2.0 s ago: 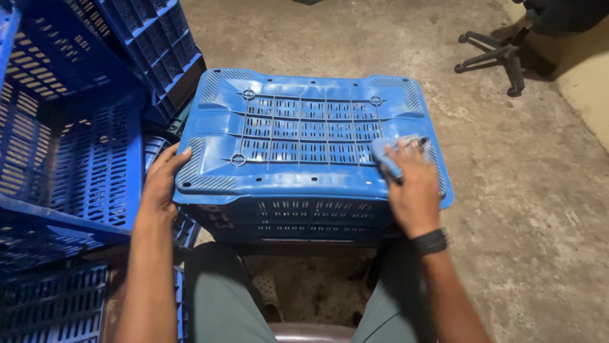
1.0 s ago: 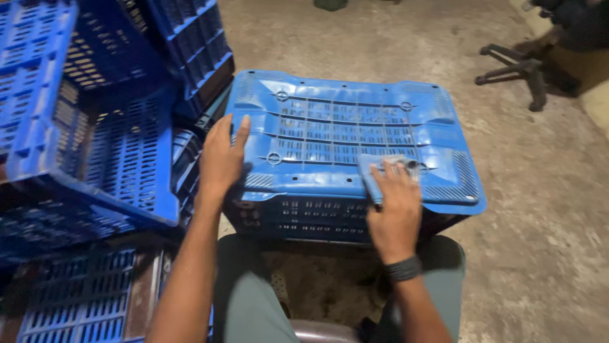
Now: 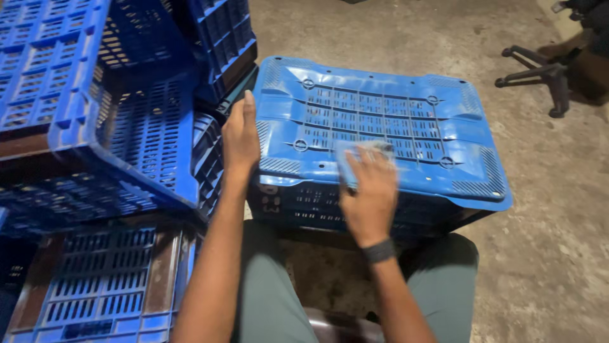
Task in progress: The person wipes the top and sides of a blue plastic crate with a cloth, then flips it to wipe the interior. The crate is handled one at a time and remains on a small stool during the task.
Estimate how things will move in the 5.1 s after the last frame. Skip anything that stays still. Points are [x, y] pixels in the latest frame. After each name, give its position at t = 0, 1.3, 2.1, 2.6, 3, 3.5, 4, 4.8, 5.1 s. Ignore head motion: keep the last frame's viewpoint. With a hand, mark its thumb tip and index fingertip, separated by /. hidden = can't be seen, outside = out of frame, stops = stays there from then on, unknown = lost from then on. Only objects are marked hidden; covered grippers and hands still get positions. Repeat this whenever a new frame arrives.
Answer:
light blue cloth: [360, 160] [259, 96] [273, 70] [359, 73] [279, 62] [454, 79] [410, 97] [431, 116] [479, 123]
left hand: [246, 95]/[255, 101] [237, 101]/[239, 104] [241, 100]/[250, 119] [252, 102]/[252, 114] [252, 104]/[253, 115] [251, 102]/[252, 113] [251, 102]/[252, 115] [259, 105]/[252, 112] [261, 104]/[254, 111]
right hand: [344, 177]/[350, 153] [272, 120]/[252, 108] [289, 92]/[270, 79] [366, 81]/[360, 65] [287, 87]/[270, 65] [466, 98]/[452, 76] [441, 124]/[405, 101] [454, 146]/[422, 119] [502, 153]/[478, 119]

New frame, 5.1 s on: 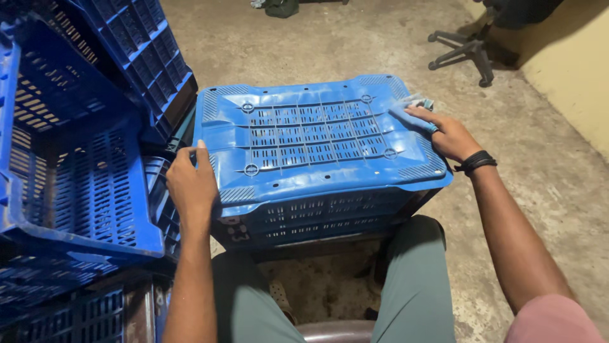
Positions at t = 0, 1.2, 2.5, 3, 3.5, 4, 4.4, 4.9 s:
light blue cloth: [412, 112] [434, 146] [330, 168] [211, 183] [239, 133] [203, 143] [208, 100] [324, 92]
left hand: [200, 143]/[196, 151] [208, 143]/[202, 151] [195, 151]/[206, 137] [156, 157]/[195, 135] [168, 157]/[191, 138] [172, 154]/[182, 137] [179, 151]/[184, 136] [179, 149]/[190, 136]
right hand: [438, 136]/[410, 109] [441, 160]/[440, 136] [347, 195]/[326, 166] [227, 218]/[196, 188] [250, 155]/[228, 135] [217, 162]/[191, 161] [222, 114]/[201, 98] [324, 97]/[326, 101]

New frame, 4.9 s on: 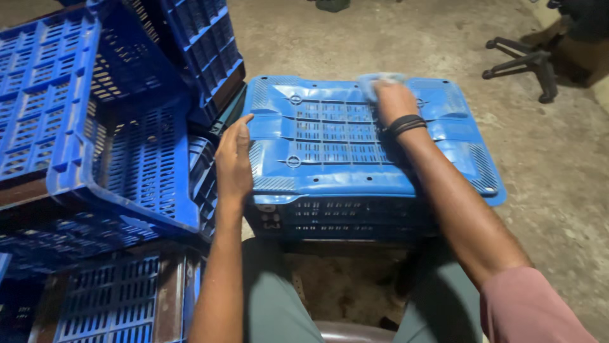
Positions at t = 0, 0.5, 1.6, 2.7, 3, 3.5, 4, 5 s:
light blue cloth: [379, 86] [329, 127] [377, 154] [428, 150] [396, 147] [379, 140] [397, 117] [398, 90]
left hand: [241, 126]/[249, 115] [271, 128]/[267, 125] [270, 133]/[269, 127] [266, 130]/[266, 126] [277, 132]/[269, 127] [306, 154]/[295, 132] [305, 149]/[294, 134] [273, 144]/[271, 134]
right hand: [377, 91]/[379, 95] [328, 143]/[317, 134] [388, 156]/[370, 132] [454, 180]/[418, 151] [395, 162]/[385, 143] [382, 161]/[369, 149] [383, 116]/[382, 114] [401, 103]/[393, 86]

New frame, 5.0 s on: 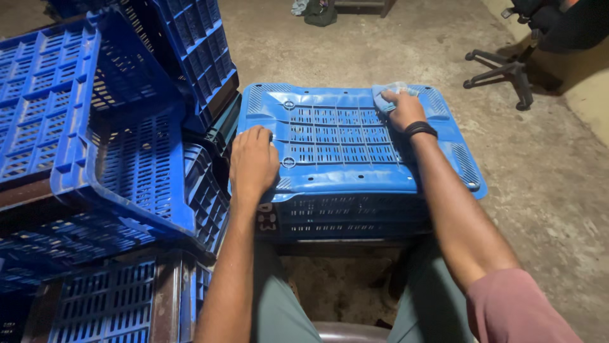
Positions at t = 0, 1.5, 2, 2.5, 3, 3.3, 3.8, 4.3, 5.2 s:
light blue plastic crate: [352, 157] [348, 149] [356, 157] [363, 154] [366, 153] [365, 152] [360, 154] [358, 160] [349, 157]
light blue cloth: [388, 96] [247, 119] [382, 142] [342, 162] [404, 146] [318, 167] [437, 170] [266, 179] [273, 191]
left hand: [270, 144]/[268, 135] [229, 118]/[217, 114] [290, 140]/[276, 122] [307, 142]/[299, 129] [309, 139]/[298, 128] [302, 138]/[295, 128] [296, 131]/[288, 123] [213, 152]/[231, 141] [154, 182]/[168, 152]
right hand: [391, 108]/[384, 92] [260, 142]/[242, 137] [394, 160]/[374, 149] [372, 186]/[335, 166] [414, 171]/[394, 145] [330, 190]/[307, 170] [448, 200]/[426, 170] [293, 206]/[257, 185] [287, 217]/[271, 208]

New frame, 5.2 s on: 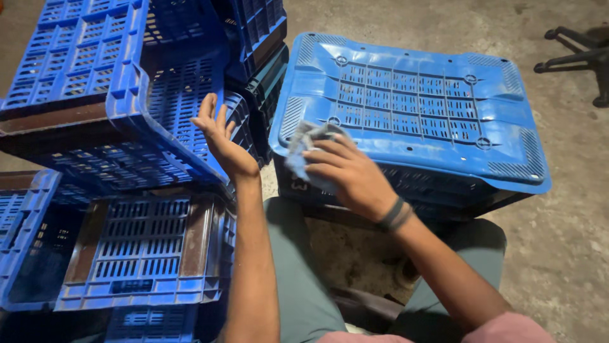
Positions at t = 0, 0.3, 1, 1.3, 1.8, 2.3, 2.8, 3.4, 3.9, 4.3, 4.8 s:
light blue plastic crate: [407, 126] [407, 126] [417, 127] [413, 125] [406, 115] [415, 118] [423, 121] [415, 126] [412, 124] [410, 129] [415, 124]
light blue cloth: [312, 151] [411, 148] [359, 100] [415, 91] [428, 62] [355, 45] [517, 82] [435, 93] [445, 122] [442, 111] [379, 133]
left hand: [195, 124]/[209, 96] [242, 99]/[252, 73] [340, 84]/[331, 75] [337, 85]/[330, 76] [332, 79]/[322, 71] [330, 76]/[306, 56] [330, 74]/[308, 56] [337, 80]/[315, 62] [350, 92]/[337, 80] [361, 96]/[347, 77] [352, 87]/[340, 69]
right hand: [323, 181]/[308, 168] [430, 175]/[406, 154] [364, 120]/[345, 97] [422, 113]/[406, 100] [421, 65]/[423, 52] [356, 58]/[347, 47] [525, 105]/[519, 79] [440, 105]/[430, 84] [461, 157]/[437, 124] [446, 127]/[440, 103] [396, 172]/[368, 142]

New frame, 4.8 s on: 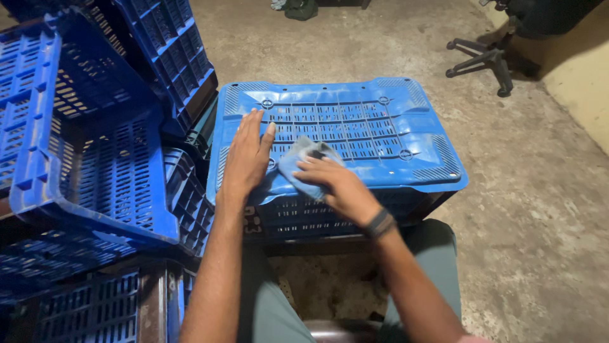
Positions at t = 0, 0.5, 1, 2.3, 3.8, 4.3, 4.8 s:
light blue plastic crate: [333, 151] [331, 146] [330, 148] [325, 150] [322, 146] [316, 146] [325, 146]
light blue cloth: [307, 164] [477, 187] hidden [434, 130] [419, 83] [439, 122] [375, 135]
left hand: [271, 127]/[260, 112] [199, 131]/[199, 113] [206, 192]/[218, 177] [245, 102]/[236, 86] [392, 142]/[362, 122] [393, 138]/[361, 119] [366, 101]/[357, 94]
right hand: [332, 195]/[299, 175] [491, 206]/[478, 179] [447, 189]/[432, 192] [453, 150]/[431, 120] [419, 96]/[408, 81] [448, 146]/[433, 128] [360, 167]/[354, 147]

